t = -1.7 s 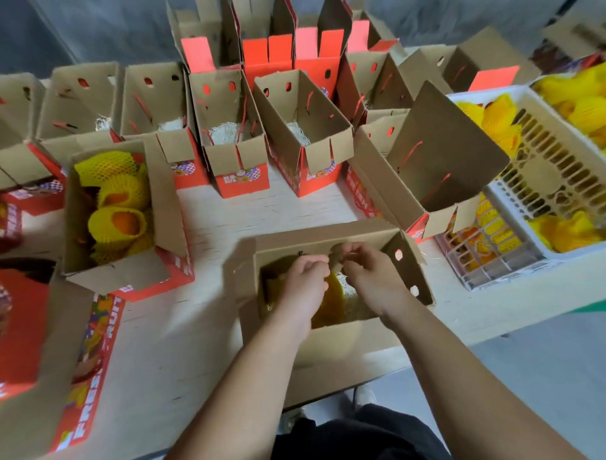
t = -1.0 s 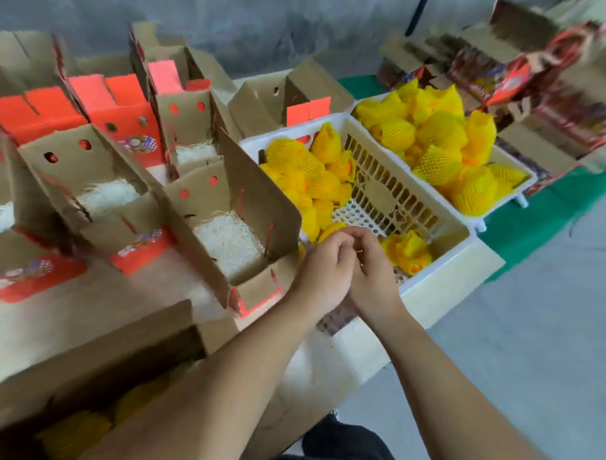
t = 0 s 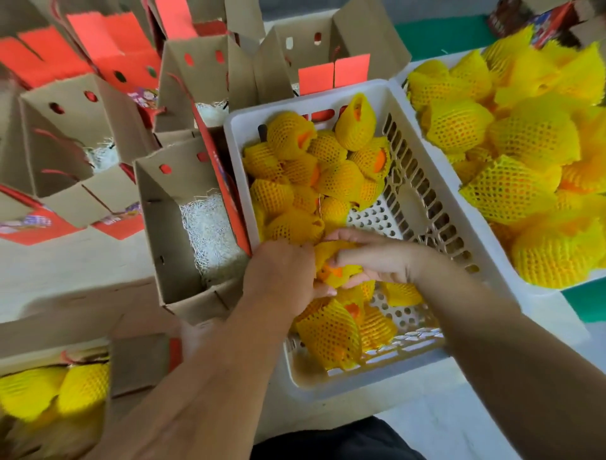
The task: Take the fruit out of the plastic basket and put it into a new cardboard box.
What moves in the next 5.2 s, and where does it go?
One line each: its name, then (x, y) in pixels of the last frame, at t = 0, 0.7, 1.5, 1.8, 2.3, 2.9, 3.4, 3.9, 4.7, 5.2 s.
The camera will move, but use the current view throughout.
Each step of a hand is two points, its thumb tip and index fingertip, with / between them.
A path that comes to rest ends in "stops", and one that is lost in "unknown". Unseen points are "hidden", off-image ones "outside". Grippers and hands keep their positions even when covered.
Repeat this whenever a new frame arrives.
orange fruit in yellow foam net: (336, 263) (345, 246) (337, 252) (338, 257) (341, 263) (325, 248) (255, 306) outside outside (28, 436)
orange fruit in yellow foam net: (294, 229) (294, 229) (294, 229) (294, 229) (294, 229) (301, 249) (313, 281) outside (111, 399) (111, 399)
left hand: (339, 284)/(307, 252) (327, 247)/(323, 227) (318, 244)/(314, 240) (342, 277)/(334, 255) (349, 286)/(346, 226) (334, 273)/(318, 224) (230, 293)/(256, 267) outside outside outside
right hand: (328, 267)/(317, 244) (336, 231)/(328, 224) (328, 231)/(335, 207) (335, 224)/(317, 219) (330, 203)/(300, 234) (326, 270)/(339, 232) (290, 277)/(305, 257) outside outside outside

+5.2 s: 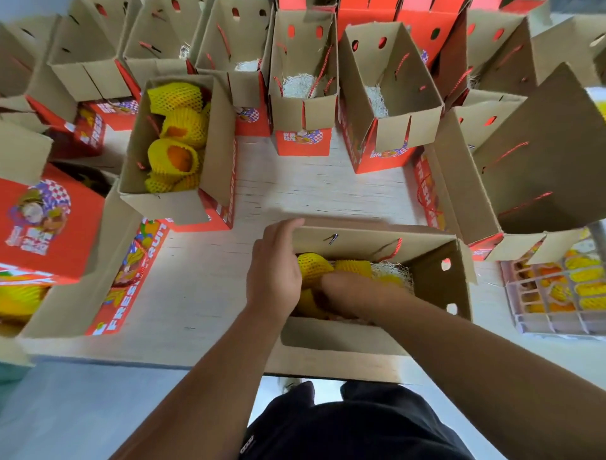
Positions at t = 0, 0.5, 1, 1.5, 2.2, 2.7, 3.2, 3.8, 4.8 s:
orange fruit in yellow foam net: outside outside outside outside outside outside outside (361, 218) (345, 248)
orange fruit in yellow foam net: (593, 174) (593, 174) (593, 174) (593, 174) (593, 174) outside outside (434, 254) (394, 295)
left hand: (289, 253)/(296, 222) (457, 243)/(461, 244) outside outside outside outside outside (344, 197)/(364, 219) (355, 253)/(331, 240)
right hand: (319, 308)/(324, 312) (450, 249)/(446, 252) outside (562, 217)/(567, 207) outside unknown

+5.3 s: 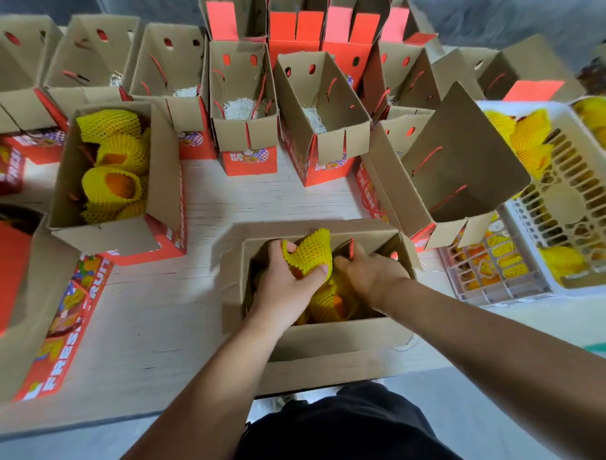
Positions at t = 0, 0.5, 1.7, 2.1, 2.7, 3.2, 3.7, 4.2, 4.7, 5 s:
orange fruit in yellow foam net: (310, 255) (316, 264) (372, 259) (372, 257) (361, 293) (396, 293) (444, 293) hidden hidden hidden
orange fruit in yellow foam net: (334, 300) (346, 304) hidden (344, 308) (328, 304) (323, 308) (319, 311) stops
orange fruit in yellow foam net: hidden hidden hidden hidden hidden hidden (477, 178) (477, 178) (492, 177) (531, 189)
left hand: (325, 265)/(298, 250) (331, 280)/(306, 258) unknown
right hand: (358, 282)/(341, 261) (362, 287)/(339, 261) (361, 279)/(376, 239) (363, 277)/(378, 237) (363, 304)/(356, 273) (359, 294)/(350, 280) (575, 229)/(556, 215) (501, 189)/(497, 175) (492, 187)/(488, 181) (536, 182)/(514, 184)

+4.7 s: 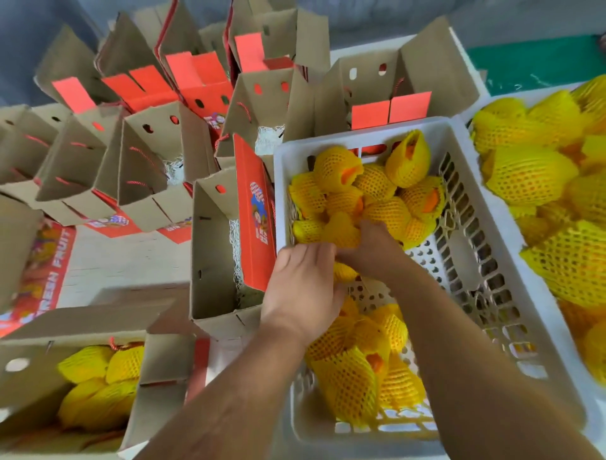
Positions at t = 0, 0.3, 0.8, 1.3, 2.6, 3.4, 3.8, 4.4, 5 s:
orange fruit in yellow foam net: (341, 232) (359, 258) (359, 259) (356, 253) (339, 260) outside (72, 360) (77, 356) (104, 361)
orange fruit in yellow foam net: (337, 169) (337, 169) (337, 169) (337, 169) (372, 200) (13, 389) (45, 382) (80, 371) (36, 409)
left hand: (343, 279)/(334, 258) (358, 274)/(338, 255) (340, 265)/(335, 262) (333, 260)/(330, 267) (366, 282)/(324, 233) outside (45, 393)/(40, 344) (55, 384)/(70, 387) (133, 357)/(134, 367)
right hand: (326, 251)/(348, 234) (347, 254)/(350, 247) (367, 283)/(348, 250) (341, 261)/(355, 231) (344, 210)/(382, 179) (14, 402)/(43, 354) (48, 403)/(68, 354) (97, 368)/(105, 341) (145, 366)/(127, 353)

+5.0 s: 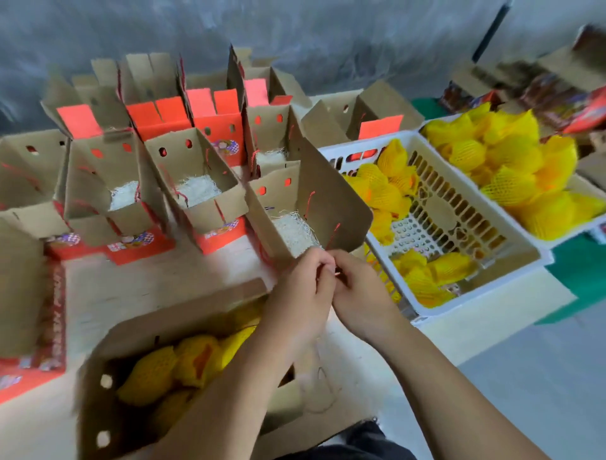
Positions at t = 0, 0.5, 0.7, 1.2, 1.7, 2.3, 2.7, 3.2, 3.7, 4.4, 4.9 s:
orange fruit in yellow foam net: (393, 158) (393, 158) (393, 158) (388, 159) (393, 197) (399, 194) (401, 196) (398, 188) (327, 179) (101, 361) (152, 388)
orange fruit in yellow foam net: (405, 179) (405, 179) (405, 179) (405, 179) (405, 179) (405, 179) (402, 176) (404, 185) (373, 164) (198, 328) (220, 350)
left hand: (329, 268)/(335, 271) (418, 218)/(413, 227) (396, 201)/(390, 211) (390, 201)/(390, 209) (402, 201)/(388, 195) (410, 215)/(389, 178) (419, 205)/(389, 185) (421, 195)/(391, 186) (343, 150)/(310, 160) (89, 365)/(97, 329) (155, 413)/(146, 358)
right hand: (329, 279)/(314, 273) (425, 227)/(414, 223) (412, 208)/(404, 192) (385, 173)/(403, 155) (401, 189)/(386, 200) (407, 195)/(384, 201) (408, 173)/(405, 162) (412, 193)/(407, 161) (383, 163)/(388, 147) (192, 348)/(203, 308) (225, 351)/(216, 321)

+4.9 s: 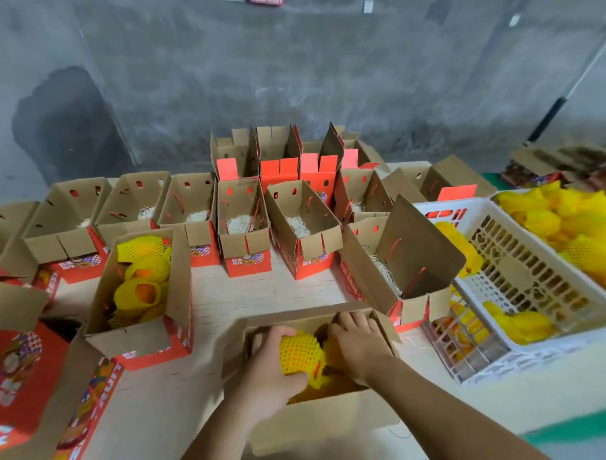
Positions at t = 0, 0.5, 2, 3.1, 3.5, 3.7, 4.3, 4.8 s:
orange fruit in yellow foam net: (301, 358) (284, 384) (298, 381) stops
orange fruit in yellow foam net: (333, 349) (347, 355) hidden hidden hidden hidden hidden hidden
orange fruit in yellow foam net: (434, 242) (434, 242) (434, 242) (467, 270) (461, 265) (465, 269) (466, 271) (480, 264)
orange fruit in yellow foam net: (504, 230) (504, 230) (504, 230) (504, 230) (504, 230) (504, 230) (469, 248) (530, 245)
left hand: (304, 376)/(300, 333) (286, 390)/(294, 369) (468, 283)/(459, 279) (473, 261)/(469, 268) (483, 263)/(473, 265) (493, 276)/(467, 245) (495, 274)/(467, 248) (523, 263)/(491, 240)
right hand: (335, 351)/(327, 326) (295, 387)/(290, 380) (450, 255)/(448, 230) (487, 273)/(463, 261) (481, 271)/(457, 252) (492, 270)/(458, 249) (460, 261)/(472, 244) (521, 249)/(515, 238)

